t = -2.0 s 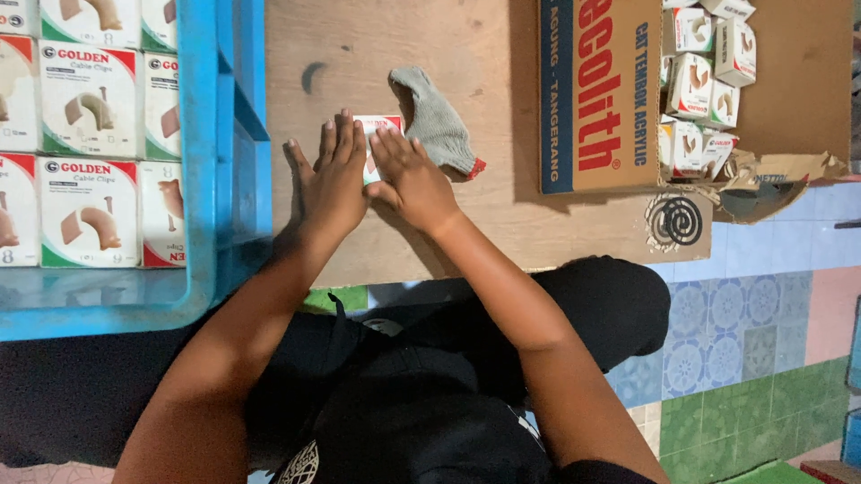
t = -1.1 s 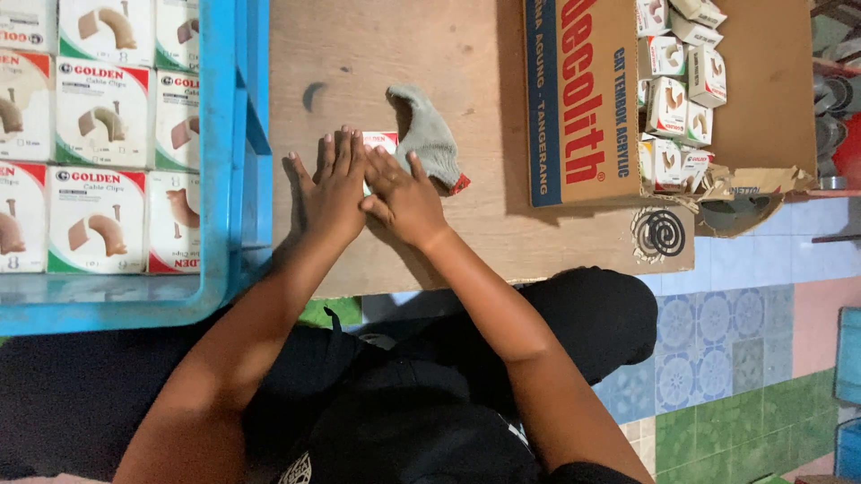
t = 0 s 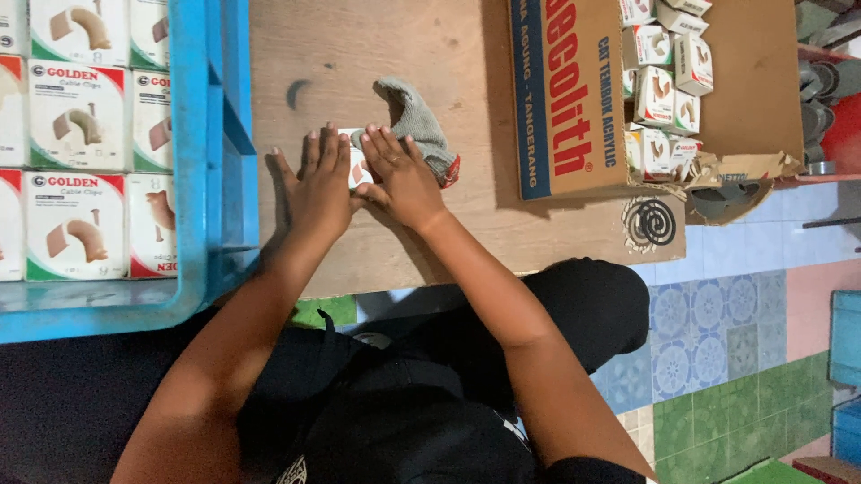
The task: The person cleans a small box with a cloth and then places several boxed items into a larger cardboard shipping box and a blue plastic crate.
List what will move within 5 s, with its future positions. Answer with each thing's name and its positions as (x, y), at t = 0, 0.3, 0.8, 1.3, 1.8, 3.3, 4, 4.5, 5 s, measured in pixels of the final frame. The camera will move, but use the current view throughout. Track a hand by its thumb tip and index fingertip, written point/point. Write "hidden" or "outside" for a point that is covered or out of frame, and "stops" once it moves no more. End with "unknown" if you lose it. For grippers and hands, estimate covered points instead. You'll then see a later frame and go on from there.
left hand: (366, 196)/(341, 139) (373, 201)/(345, 140) (369, 209)/(345, 138) (359, 196)/(343, 138) (355, 192)/(341, 133) (353, 171)/(342, 141) (342, 184)/(338, 126) (342, 186)/(340, 121) (356, 186)/(348, 137)
right hand: (353, 195)/(362, 137) (384, 228)/(373, 183) (383, 225)/(369, 187) (356, 199)/(350, 151) (347, 201)/(345, 150) (373, 232)/(372, 185) (348, 179)/(348, 132) (342, 195)/(341, 151) (371, 207)/(374, 161)

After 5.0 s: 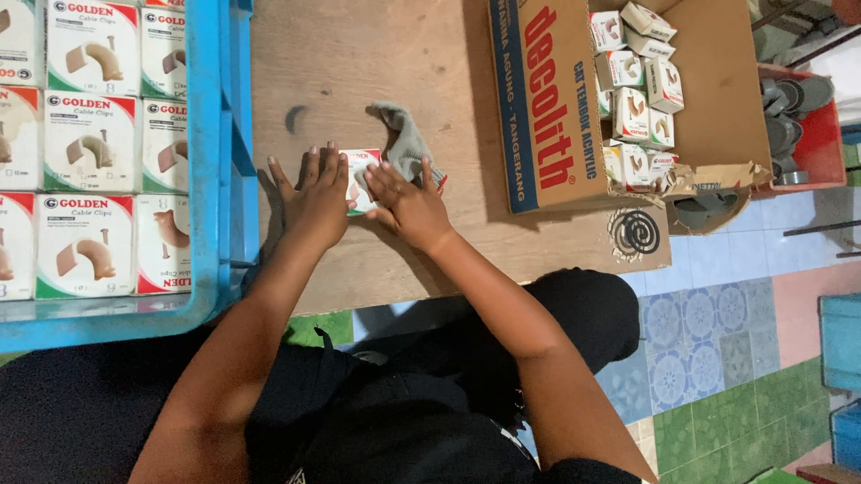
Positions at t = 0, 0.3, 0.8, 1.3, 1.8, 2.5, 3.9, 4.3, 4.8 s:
small white cable clip box: (354, 181) (354, 180) (354, 180) (354, 183) (351, 153) (354, 168) (354, 187) stops
grey knit glove with red cuff: (406, 148) (410, 145) (421, 143) (427, 137) (427, 137) (427, 137) (424, 131) (414, 147) (410, 150)
left hand: (349, 200)/(340, 155) (343, 200)/(339, 156) (346, 195)/(340, 157) (351, 198)/(339, 154) (347, 174)/(345, 136) (338, 180)/(346, 161) (348, 224)/(355, 192) (343, 225)/(352, 191) (339, 218)/(346, 198)
right hand: (364, 218)/(366, 176) (349, 205)/(364, 159) (364, 181)/(389, 143) (373, 222)/(364, 151) (369, 187)/(366, 135) (378, 174)/(369, 155) (396, 156)/(390, 148) (388, 197)/(379, 192) (353, 238)/(362, 188)

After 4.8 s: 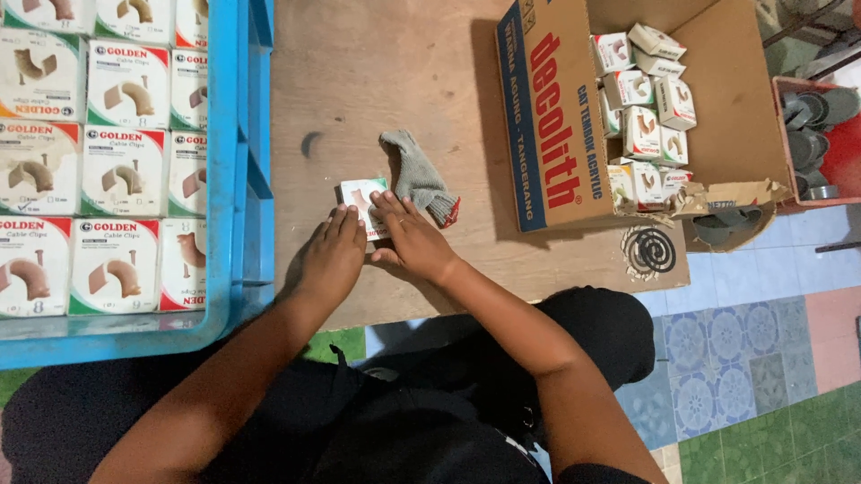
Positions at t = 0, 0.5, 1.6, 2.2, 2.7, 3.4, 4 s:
left hand: (354, 240)/(360, 222) (355, 244)/(362, 222) (355, 247)/(354, 205) (354, 235)/(353, 228) (353, 234)/(352, 234) (354, 232)/(352, 219) (351, 231)/(348, 222)
right hand: (366, 259)/(375, 212) (358, 234)/(368, 175) (388, 265)/(373, 241) (358, 225)/(347, 188) (351, 213)/(344, 177) (373, 253)/(361, 223) (349, 214)/(344, 179)

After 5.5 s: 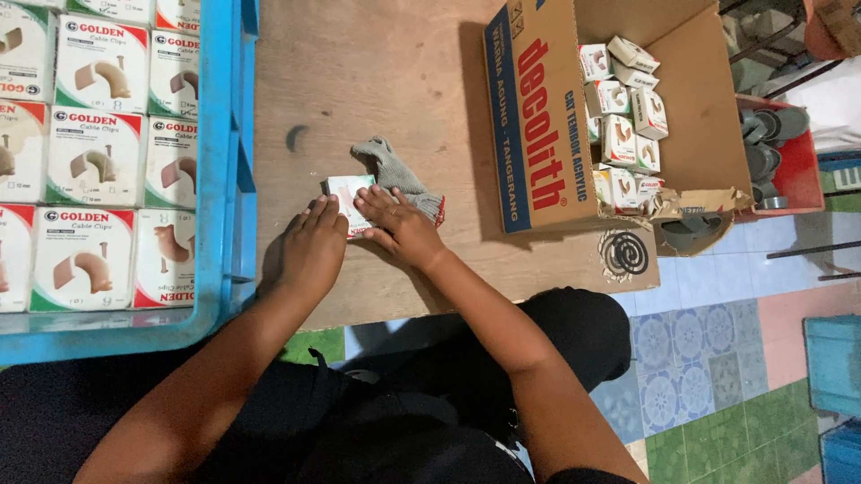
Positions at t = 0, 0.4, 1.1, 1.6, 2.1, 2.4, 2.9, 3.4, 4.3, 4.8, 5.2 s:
left hand: (336, 230)/(341, 218) (335, 243)/(344, 186) (336, 244)/(338, 183) (336, 245)/(335, 200) (333, 236)/(334, 206) (334, 231)/(334, 205) (326, 237)/(332, 205) (332, 234)/(332, 201) (336, 244)/(324, 190) (332, 240)/(327, 190) (329, 235)/(330, 202)
right hand: (361, 235)/(354, 201) (354, 269)/(341, 234) (353, 223)/(339, 199) (350, 208)/(341, 178) (352, 206)/(353, 174) (352, 237)/(351, 202) (356, 245)/(356, 207) (361, 264)/(352, 233) (348, 243)/(337, 221) (349, 234)/(339, 205) (347, 242)/(339, 212)

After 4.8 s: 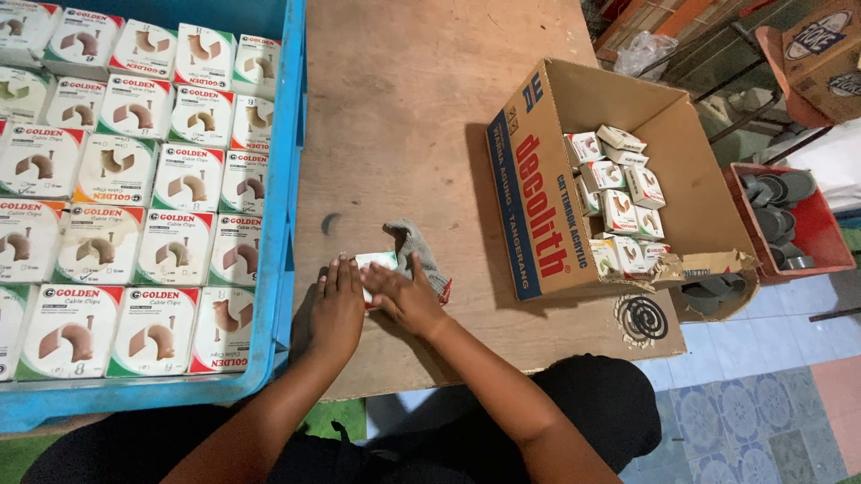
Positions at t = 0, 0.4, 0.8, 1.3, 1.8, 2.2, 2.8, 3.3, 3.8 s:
right hand: (369, 300)/(361, 277) (368, 307)/(361, 282) (373, 305)/(374, 271) (369, 315)/(366, 286) (367, 335)/(361, 306) (375, 328)/(367, 308) (390, 305)/(385, 296) (365, 277)/(365, 253) (356, 287)/(353, 260)

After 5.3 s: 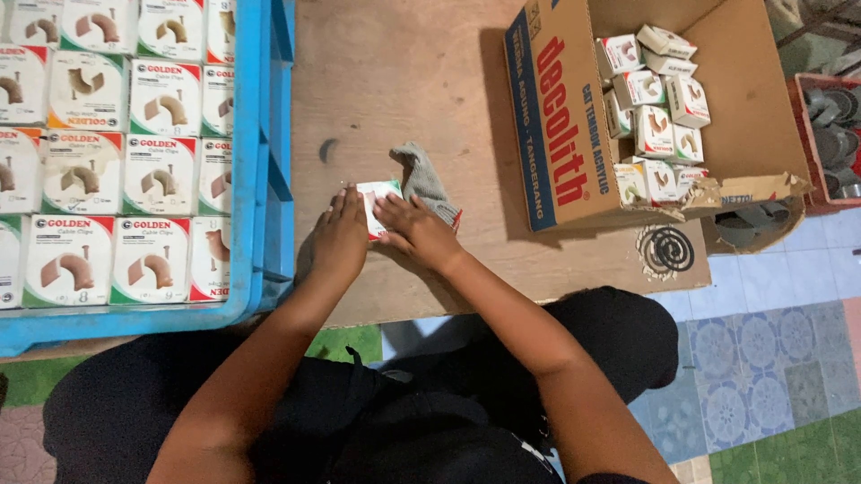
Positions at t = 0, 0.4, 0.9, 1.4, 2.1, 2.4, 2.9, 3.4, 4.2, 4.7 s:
grey knit glove with red cuff: (426, 184) (428, 183) (433, 177) (432, 179) (426, 185) (431, 182) (430, 183) (430, 185) (435, 176) (437, 166)
right hand: (379, 241)/(374, 212) (369, 226)/(364, 195) (377, 213)/(376, 184) (389, 238)/(386, 211) (386, 252)/(379, 238) (366, 216)/(361, 187) (365, 222)/(363, 190) (367, 226)/(370, 191) (396, 222)/(395, 191) (394, 250)/(380, 183)

